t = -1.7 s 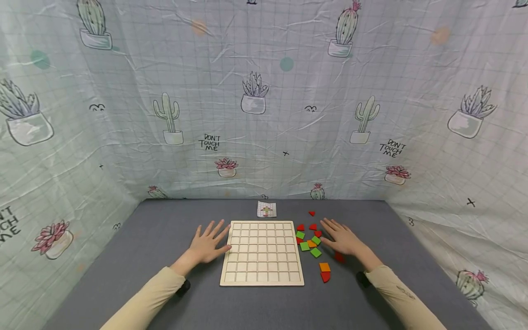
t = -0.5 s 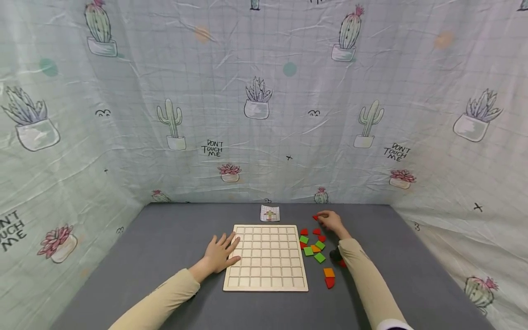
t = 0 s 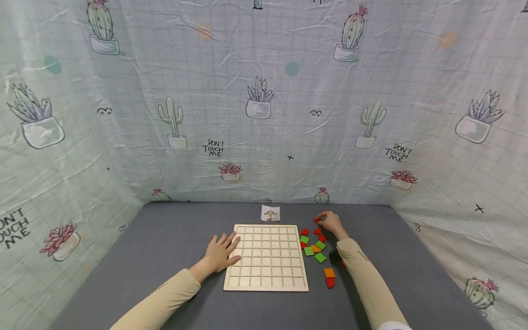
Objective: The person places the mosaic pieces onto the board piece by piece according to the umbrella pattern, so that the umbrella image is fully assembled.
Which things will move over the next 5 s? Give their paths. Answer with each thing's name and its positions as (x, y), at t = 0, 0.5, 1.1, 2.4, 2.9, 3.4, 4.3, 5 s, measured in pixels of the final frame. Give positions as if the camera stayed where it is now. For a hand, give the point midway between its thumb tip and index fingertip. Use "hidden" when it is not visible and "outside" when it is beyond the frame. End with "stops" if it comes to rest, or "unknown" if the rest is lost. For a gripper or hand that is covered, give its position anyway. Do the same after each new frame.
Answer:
red triangle tile: (317, 221) (320, 223) (320, 225) (287, 233) (271, 236) (266, 236) stops
right hand: (316, 222) (318, 225) (320, 227) (287, 235) (270, 238) (264, 238) (265, 236) (283, 233)

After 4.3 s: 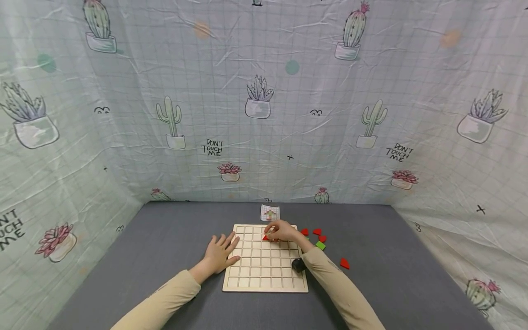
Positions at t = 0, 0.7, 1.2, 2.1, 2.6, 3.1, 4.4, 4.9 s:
green square tile: (320, 245) hidden hidden (321, 245) (320, 246) (320, 244) (283, 251) (272, 246)
right hand: (264, 236) (282, 234) (306, 242) (321, 247) (321, 248) (320, 247) (284, 252) (272, 248)

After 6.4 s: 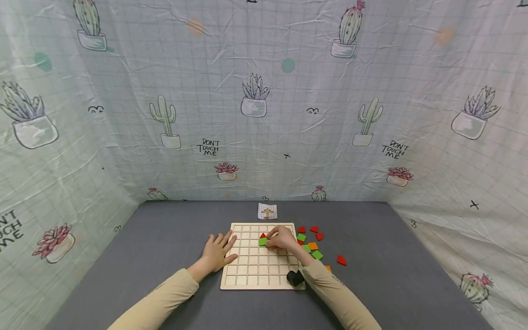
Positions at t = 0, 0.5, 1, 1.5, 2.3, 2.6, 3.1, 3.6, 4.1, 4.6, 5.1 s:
red quarter-circle tile: (302, 230) (302, 230) (302, 230) (302, 230) (301, 230) (302, 230) (302, 229) (300, 226) (290, 230) (272, 237) (258, 242)
right hand: (265, 243) (267, 241) (279, 234) (299, 226) (302, 230) (303, 231) (303, 231) (300, 228) (289, 232) (272, 239) (258, 244)

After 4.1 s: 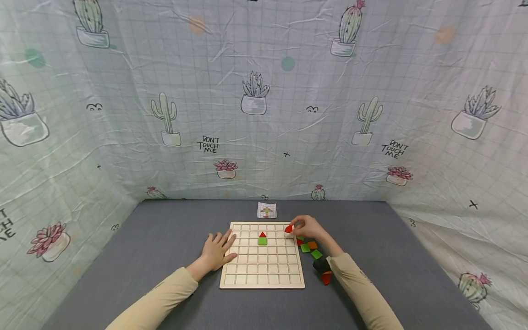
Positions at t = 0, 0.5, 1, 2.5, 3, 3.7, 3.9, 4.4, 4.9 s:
red quarter-circle tile: (289, 229) (271, 236) (257, 241) stops
right hand: (288, 231) (271, 237) (257, 242) (254, 243) (254, 243) (267, 236) (276, 240) (304, 250) (329, 258)

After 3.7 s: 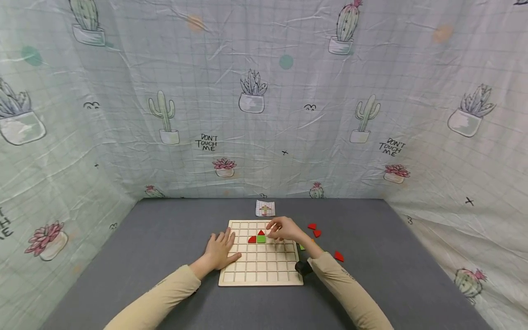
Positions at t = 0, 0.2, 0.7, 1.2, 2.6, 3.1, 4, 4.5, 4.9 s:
red quarter-circle tile: (339, 257) (339, 257) hidden hidden (338, 256) (333, 250) (300, 242) (287, 240) (279, 240)
right hand: (266, 234) (275, 237) (303, 247) (327, 255) (338, 258) (332, 252) (300, 243) (285, 241) (278, 241)

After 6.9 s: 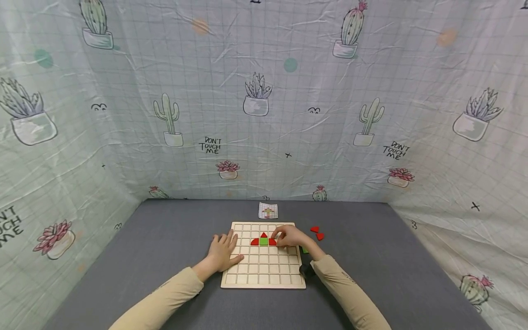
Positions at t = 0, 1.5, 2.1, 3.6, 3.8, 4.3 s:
orange square tile: (326, 269) (326, 269) (326, 269) (331, 266) (330, 266) (318, 260)
right hand: (273, 244) (311, 244) (326, 262) (333, 269) (333, 269) (321, 262)

